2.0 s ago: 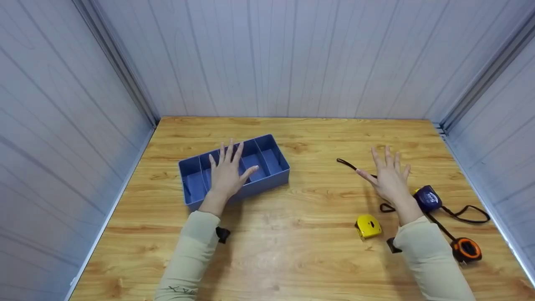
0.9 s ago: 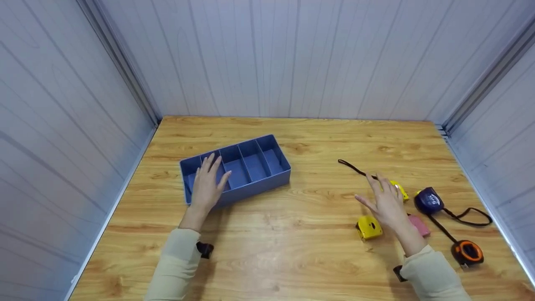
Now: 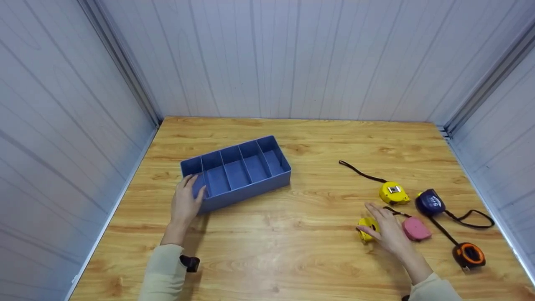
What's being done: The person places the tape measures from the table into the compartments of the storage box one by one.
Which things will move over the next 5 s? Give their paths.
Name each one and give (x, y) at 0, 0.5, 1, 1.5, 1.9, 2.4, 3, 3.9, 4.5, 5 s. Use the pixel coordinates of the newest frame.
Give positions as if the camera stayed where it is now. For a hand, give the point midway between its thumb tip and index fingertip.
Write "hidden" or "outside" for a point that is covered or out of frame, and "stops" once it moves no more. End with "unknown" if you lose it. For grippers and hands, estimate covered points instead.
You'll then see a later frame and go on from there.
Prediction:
blue storage box with compartments: (237, 172) (237, 172) (237, 172) (237, 172) (237, 172) (240, 173) (250, 173) (265, 173) (278, 175) (288, 176)
left hand: (198, 179) (187, 185) (185, 189) (184, 190) (184, 191) (188, 190) (196, 187) (211, 184) (224, 182) (233, 181)
right hand: (359, 213) (361, 221) (361, 223) stops

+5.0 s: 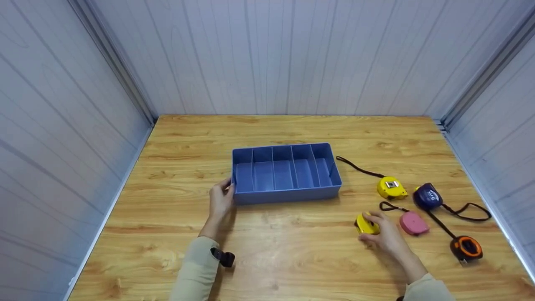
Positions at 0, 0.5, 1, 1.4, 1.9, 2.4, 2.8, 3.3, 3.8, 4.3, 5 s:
blue storage box with compartments: (285, 173) (296, 174) (305, 175) stops
small yellow tape measure: (367, 224) (367, 225) (367, 224) (367, 224) (367, 224) (365, 223) (358, 221) (346, 218) (332, 214) (320, 206) (302, 191)
left hand: (230, 179) (240, 177) (249, 176) stops
right hand: (359, 223) (360, 223) (360, 222) (360, 222) (361, 222) (359, 220) (351, 220) (340, 218) (325, 213) (314, 206) (295, 191)

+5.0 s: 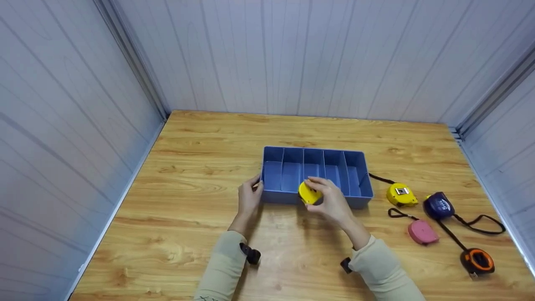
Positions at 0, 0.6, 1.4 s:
small yellow tape measure: (310, 192) (294, 180) (279, 171)
right hand: (302, 192) (287, 179) (272, 170)

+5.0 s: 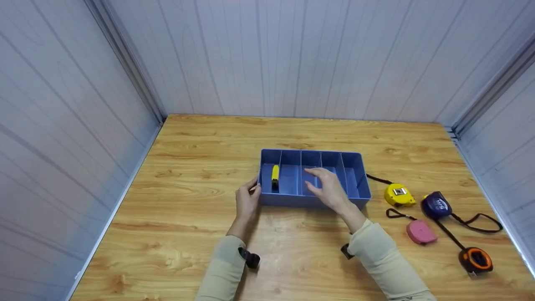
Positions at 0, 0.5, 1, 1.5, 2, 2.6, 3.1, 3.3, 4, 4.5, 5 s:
right hand: (303, 175) (321, 178) (338, 179) (359, 179) (380, 178) (392, 180) (397, 184) (398, 187) (396, 191) stops

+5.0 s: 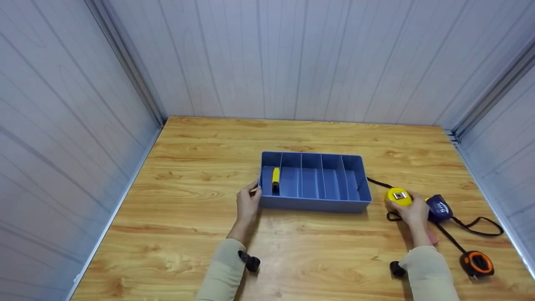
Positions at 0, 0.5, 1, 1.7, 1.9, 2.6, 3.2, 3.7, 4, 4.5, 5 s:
yellow tape measure with metal clip and black strap: (399, 198) (397, 197) (394, 197) (390, 193) (388, 193) (372, 193) (351, 192) (335, 188) (327, 187) (314, 184) (304, 181)
right hand: (396, 194) (395, 194) (391, 194) (386, 190) (384, 191) (367, 192) (345, 191) (330, 187) (320, 185) (308, 183) (298, 180)

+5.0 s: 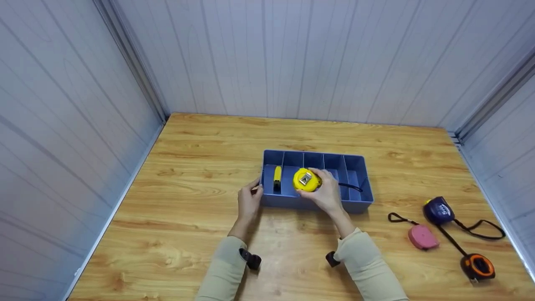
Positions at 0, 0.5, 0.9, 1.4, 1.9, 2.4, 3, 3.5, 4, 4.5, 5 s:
yellow tape measure with metal clip and black strap: (306, 180) (300, 176) (296, 175) (294, 174) (292, 176) (292, 180) (296, 182) stops
right hand: (300, 179) (294, 176) (291, 174) (289, 173) (287, 176) (286, 178) (290, 175) (293, 174) (301, 176) (316, 181) (331, 188)

